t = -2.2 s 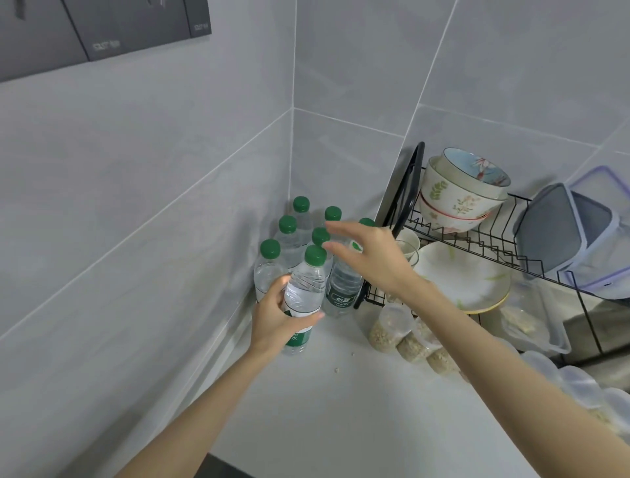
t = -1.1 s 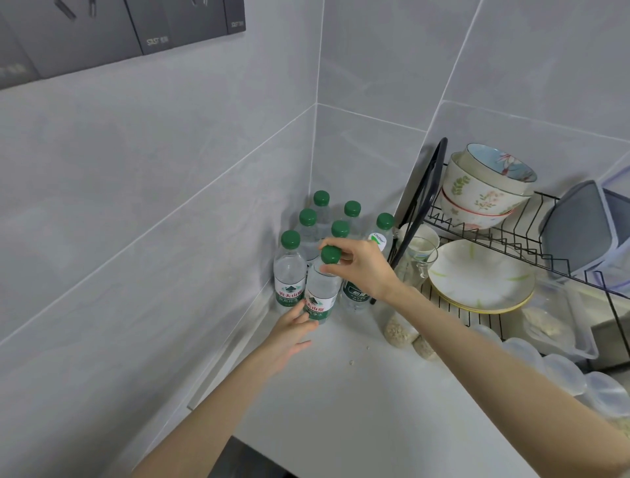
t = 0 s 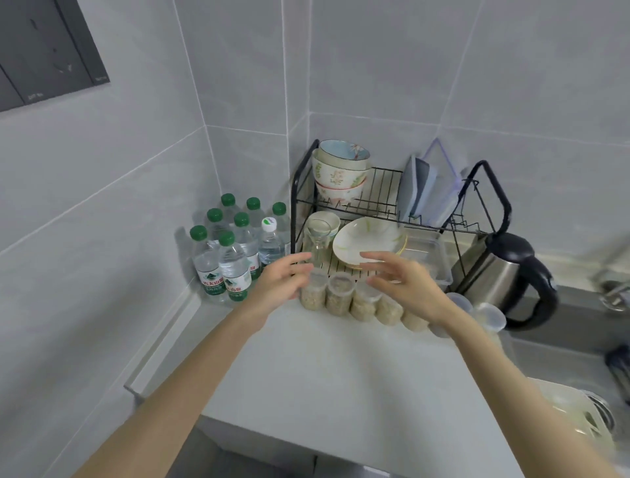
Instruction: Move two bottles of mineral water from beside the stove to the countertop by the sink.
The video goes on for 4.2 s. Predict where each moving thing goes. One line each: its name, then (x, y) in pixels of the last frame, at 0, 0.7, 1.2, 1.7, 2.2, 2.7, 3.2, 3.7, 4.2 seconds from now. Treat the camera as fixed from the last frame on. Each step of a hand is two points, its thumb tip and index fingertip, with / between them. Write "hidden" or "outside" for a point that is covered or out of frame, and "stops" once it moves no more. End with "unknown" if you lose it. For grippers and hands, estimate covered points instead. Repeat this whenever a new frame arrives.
left hand: (307, 276)/(313, 253) (496, 308)/(521, 282) unknown
right hand: (368, 279)/(360, 255) (607, 386)/(616, 346) unknown

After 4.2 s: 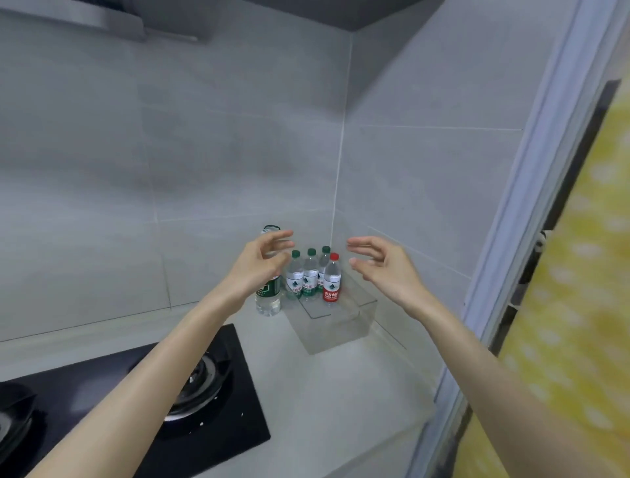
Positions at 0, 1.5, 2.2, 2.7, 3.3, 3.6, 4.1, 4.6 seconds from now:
small red-capped water bottle: (332, 279) (331, 276) (307, 250) (279, 266) (262, 280) (262, 277) (255, 259) (201, 287)
small green-capped water bottle: (295, 275) (295, 275) (295, 275) (295, 275) (294, 277) (300, 270) (296, 239) (249, 263)
left hand: (288, 251)/(293, 229) (302, 256)/(304, 244) (317, 262)/(302, 240) (297, 267)/(279, 248) (285, 275)/(262, 261) (285, 273)/(263, 260) (278, 258)/(257, 239) (240, 284)/(210, 265)
right hand: (353, 260)/(348, 241) (330, 261)/(331, 253) (309, 224)/(308, 211) (300, 237)/(297, 230) (293, 260)/(293, 251) (298, 250)/(298, 241) (295, 211)/(292, 197) (246, 230)/(236, 210)

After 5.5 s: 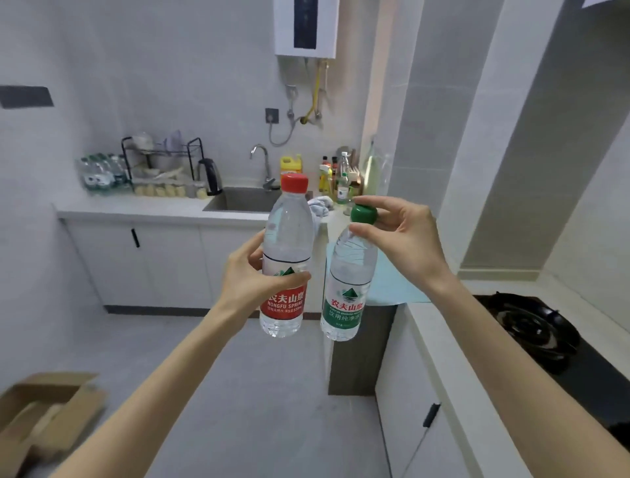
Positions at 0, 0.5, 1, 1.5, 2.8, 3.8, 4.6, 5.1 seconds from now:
small red-capped water bottle: (286, 256) (153, 227) (125, 178) (92, 172) (71, 157) (75, 176) stops
small green-capped water bottle: (348, 275) (207, 237) (166, 186) (130, 173) (100, 155) (103, 171) stops
left hand: (307, 279)/(291, 227) (175, 240)/(152, 206) (144, 184)/(122, 159) (108, 174)/(88, 158) (82, 156)/(63, 149) (81, 176)/(70, 172) (84, 178)/(74, 173) (77, 167)/(72, 163)
right hand: (351, 229)/(355, 198) (198, 199)/(199, 176) (155, 157)/(152, 142) (119, 149)/(117, 137) (92, 144)/(90, 137) (98, 163)/(99, 159) (99, 163)/(100, 158) (102, 153)/(100, 147)

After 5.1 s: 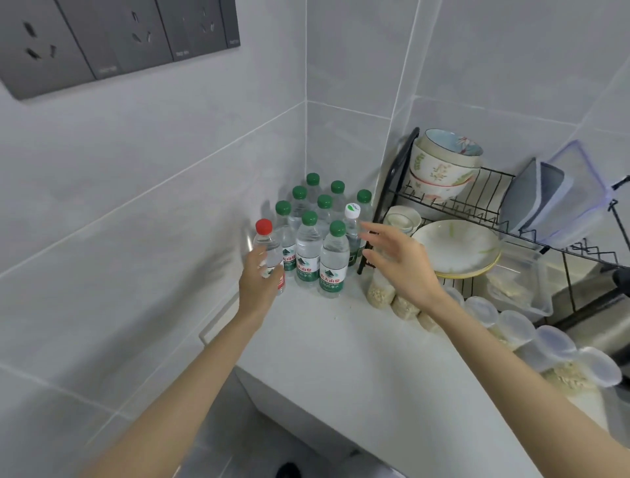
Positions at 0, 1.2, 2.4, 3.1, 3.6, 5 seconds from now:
left hand: (281, 267)/(269, 246) outside unknown
right hand: (365, 252)/(361, 224) outside unknown

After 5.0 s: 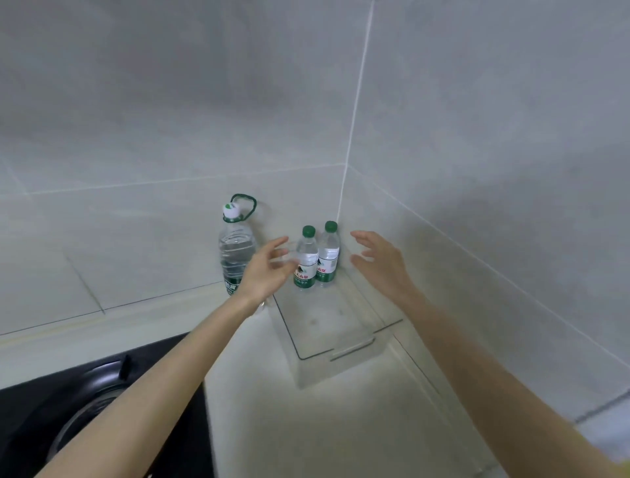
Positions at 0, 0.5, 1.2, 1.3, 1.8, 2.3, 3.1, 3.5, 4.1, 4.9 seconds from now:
small green-capped water bottle: (306, 258) (306, 258) (305, 260) (304, 259) (282, 241) (104, 447) hidden hidden hidden hidden
small green-capped water bottle: (328, 253) (328, 253) (332, 256) (334, 254) (329, 228) (218, 363) hidden hidden hidden hidden
left hand: (298, 258)/(288, 236) (314, 241)/(298, 225) (313, 243)/(310, 229) (313, 239)/(308, 224) (288, 203)/(263, 176) (80, 375)/outside unknown
right hand: (354, 255)/(352, 234) (334, 240)/(333, 223) (330, 235)/(335, 221) (333, 231)/(336, 216) (328, 194)/(330, 167) (181, 316)/(158, 262) unknown

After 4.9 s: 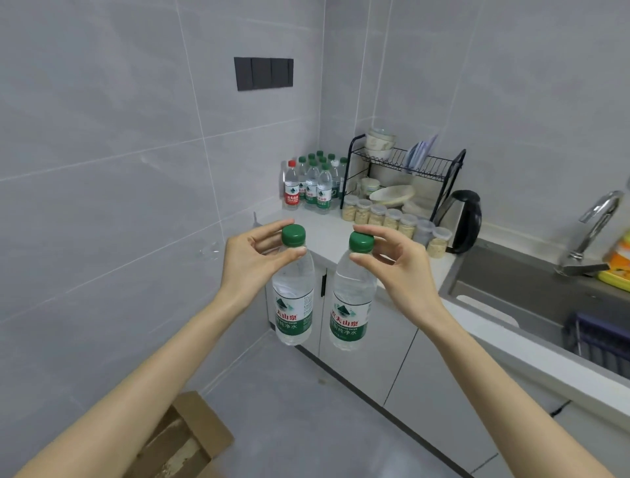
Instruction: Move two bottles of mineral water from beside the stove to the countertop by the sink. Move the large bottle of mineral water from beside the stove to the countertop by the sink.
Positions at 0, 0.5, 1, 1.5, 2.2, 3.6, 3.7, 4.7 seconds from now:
small green-capped water bottle: (293, 286) (299, 210) (303, 179) (300, 179) (302, 176) (305, 160) (305, 160) hidden
small green-capped water bottle: (352, 293) (332, 203) (325, 174) (311, 173) (311, 173) (316, 161) (316, 161) hidden
left hand: (304, 254)/(294, 220) (304, 190)/(297, 171) (308, 168)/(303, 155) (304, 175)/(304, 164) (307, 173)/(306, 166) (334, 163)/(336, 151) (339, 166)/(341, 154) outside
right hand: (352, 257)/(354, 228) (331, 188)/(332, 172) (322, 169)/(322, 157) (313, 174)/(313, 164) (313, 177)/(313, 168) (357, 176)/(356, 162) (362, 180)/(361, 165) outside

